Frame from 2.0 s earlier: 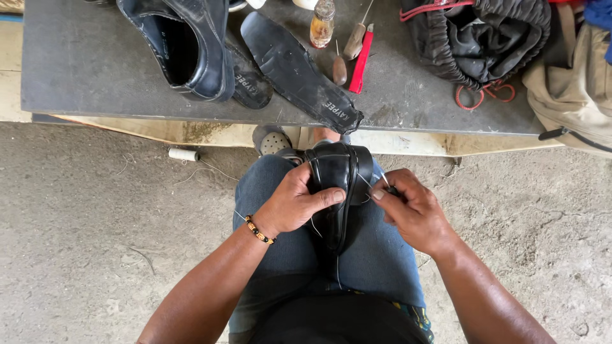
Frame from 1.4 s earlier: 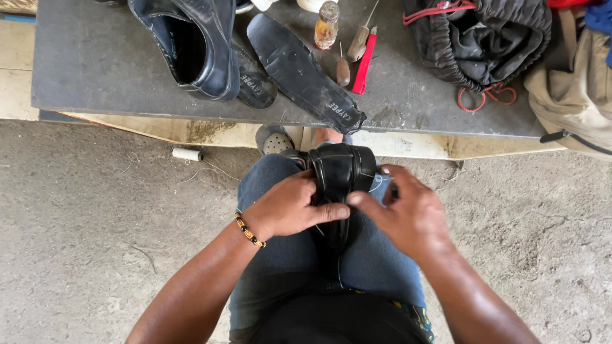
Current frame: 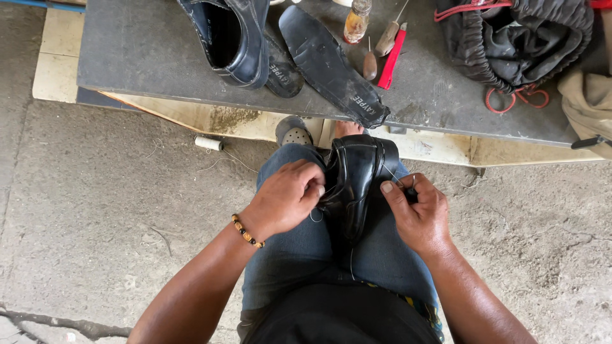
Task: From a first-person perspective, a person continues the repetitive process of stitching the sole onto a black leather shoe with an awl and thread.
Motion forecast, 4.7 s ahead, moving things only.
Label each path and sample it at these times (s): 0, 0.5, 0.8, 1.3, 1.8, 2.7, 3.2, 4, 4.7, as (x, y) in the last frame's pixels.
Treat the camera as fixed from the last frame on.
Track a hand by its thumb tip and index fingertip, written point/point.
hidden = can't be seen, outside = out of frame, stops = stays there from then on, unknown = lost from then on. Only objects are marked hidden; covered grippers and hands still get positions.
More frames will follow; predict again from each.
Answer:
black leather shoe: (357, 185) (355, 183) (355, 183) (352, 183) (352, 181) (353, 183) (356, 191) (359, 146) (356, 159)
stitching awl with red and black handle: (411, 193) (418, 191) (436, 196) (428, 182) (419, 180) (404, 177) (411, 158) (410, 141) (405, 142)
white stitching thread: (392, 175) (391, 171) (314, 182) (326, 167) (381, 167) (286, 162) (388, 153) stops
left hand: (320, 195)/(322, 191) (310, 215)/(310, 207) (303, 197)/(303, 199) (324, 180)/(327, 172) (324, 180)/(309, 203) (365, 184)/(365, 173) (371, 159)/(374, 142) (374, 151)/(380, 130) (367, 144)/(369, 123)
right hand: (390, 187)/(397, 198) (401, 184)/(397, 190) (436, 178)/(427, 175) (394, 186)/(410, 155) (353, 184)/(395, 190) (380, 185)/(388, 138) (381, 160)/(391, 134) (381, 146)/(395, 107) (397, 152)/(391, 132)

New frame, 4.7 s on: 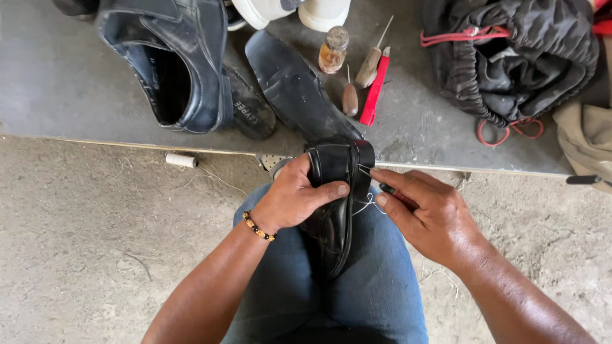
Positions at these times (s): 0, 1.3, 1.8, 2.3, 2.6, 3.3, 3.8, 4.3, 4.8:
stitching awl with red and black handle: (390, 190) (383, 183) (380, 178) (383, 183) (385, 179) (397, 176) (401, 178) (401, 181) (384, 179)
left hand: (348, 192)/(349, 166) (343, 188)/(347, 163) (350, 182)/(352, 163) (351, 188)/(356, 166) (350, 188)/(355, 168) (347, 182)/(352, 162) (307, 177)/(326, 166) (334, 187)/(358, 139) (344, 184)/(357, 144)
right hand: (381, 201)/(374, 177) (388, 190)/(369, 175) (384, 186)/(374, 183) (385, 189)/(373, 179) (382, 189)/(373, 179) (393, 190)/(387, 173) (397, 191)/(397, 177) (394, 192)/(386, 181) (384, 187)/(376, 181)

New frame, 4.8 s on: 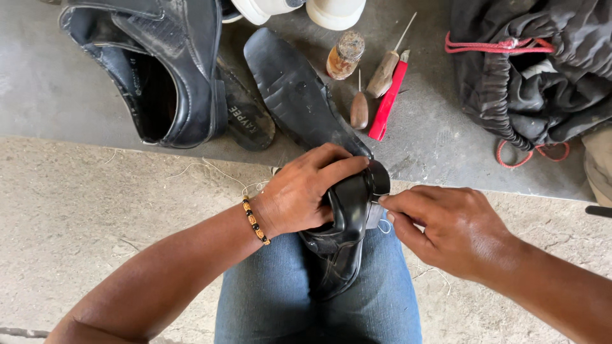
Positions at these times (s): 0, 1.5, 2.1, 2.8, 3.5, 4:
black leather shoe: (344, 222) (340, 232) (339, 227) (341, 228) (338, 215) (331, 218)
stitching awl with red and black handle: (394, 207) (390, 192) (381, 193) (412, 195) (400, 186) (401, 190)
white stitching thread: (384, 225) (322, 214) (376, 218) (376, 222) (380, 170) (312, 181)
left hand: (350, 206)/(367, 167) (309, 226)/(313, 226) (325, 183)/(339, 179) (331, 194)/(344, 192) (328, 189)/(327, 191) (197, 186)/(190, 189)
right hand: (393, 216)/(386, 209) (388, 203)/(402, 195) (378, 211)/(394, 195) (371, 209)/(430, 191) (365, 205)/(391, 189) (374, 203)/(392, 189)

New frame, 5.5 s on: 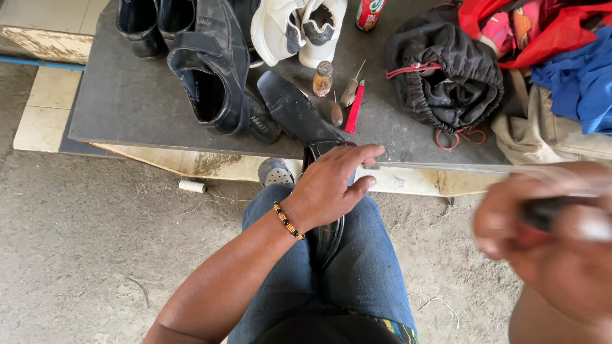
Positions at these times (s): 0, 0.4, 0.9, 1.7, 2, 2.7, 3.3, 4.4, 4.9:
stitching awl with red and black handle: (540, 216) (431, 169) (364, 182) (373, 164) (373, 163) (508, 220) (378, 174) (372, 173) (372, 177)
white stitching thread: (373, 166) (371, 156) (347, 151) (355, 155) (352, 155) (351, 155) (354, 158) (304, 171) (298, 166)
left hand: (369, 187)/(381, 158) (350, 155)/(350, 154) (350, 157)/(348, 154) (351, 163)/(352, 160) (350, 161)/(350, 159) (342, 158)/(346, 160) (347, 160)/(347, 159) (282, 164)/(284, 173) (306, 178)/(290, 185)
right hand: (540, 237)/(504, 230) (434, 188)/(427, 150) (358, 190)/(360, 175) (370, 174)/(372, 159) (374, 174)/(371, 159) (498, 235)/(480, 225) (360, 172)/(366, 158) (344, 178)/(366, 167) (342, 181)/(370, 183)

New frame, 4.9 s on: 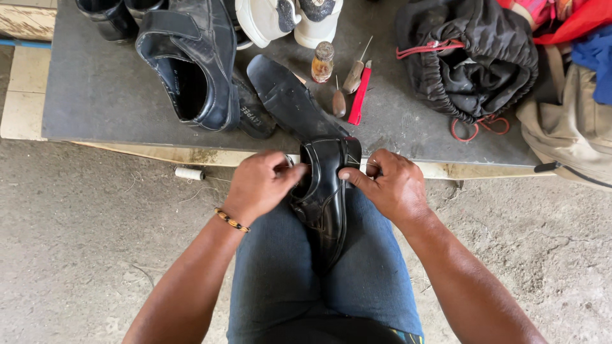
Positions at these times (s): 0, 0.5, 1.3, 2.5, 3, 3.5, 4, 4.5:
black leather shoe: (325, 197) (323, 196) (340, 214) (344, 258) (336, 242) (341, 246) (330, 214) (330, 194)
stitching awl with red and black handle: (377, 172) (370, 171) (414, 228) (407, 233) (387, 205) (396, 218) (375, 177) (381, 172)
white stitching thread: (295, 162) (289, 163) (359, 163) stops
left hand: (304, 175)/(286, 182) (271, 169)/(256, 187) (342, 225)/(345, 206) (351, 279)/(350, 244) (351, 245)/(342, 219) (350, 246)/(348, 222) (340, 191)/(337, 179) (337, 173)/(335, 164)
right hand: (343, 177)/(374, 178) (340, 178)/(370, 182) (397, 210)/(392, 180) (390, 237)/(387, 184) (357, 214)/(366, 166) (365, 222)/(373, 170) (353, 180)/(357, 150) (365, 157)/(372, 140)

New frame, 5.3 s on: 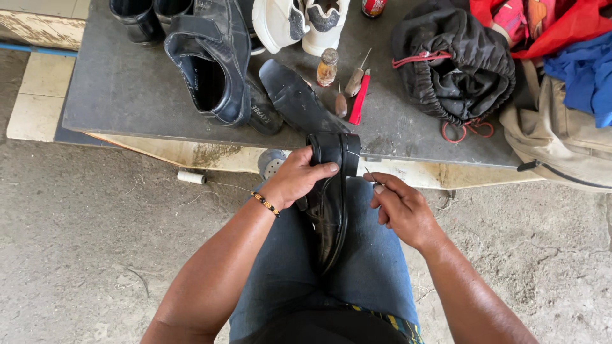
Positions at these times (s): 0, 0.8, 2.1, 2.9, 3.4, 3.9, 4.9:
stitching awl with red and black handle: (380, 185) (370, 171) (371, 168) (370, 169) (378, 165) (379, 169) (357, 167)
left hand: (339, 171)/(338, 162) (343, 175)/(339, 160) (351, 190)/(344, 161) (347, 178)/(346, 160) (346, 167)/(341, 153) (340, 177)/(334, 169) (342, 175)/(333, 172)
right hand: (379, 193)/(368, 185) (370, 178)/(360, 163) (373, 177)/(363, 169) (372, 175)/(363, 165) (375, 173)/(367, 169) (374, 180)/(367, 172) (361, 170)/(363, 174)

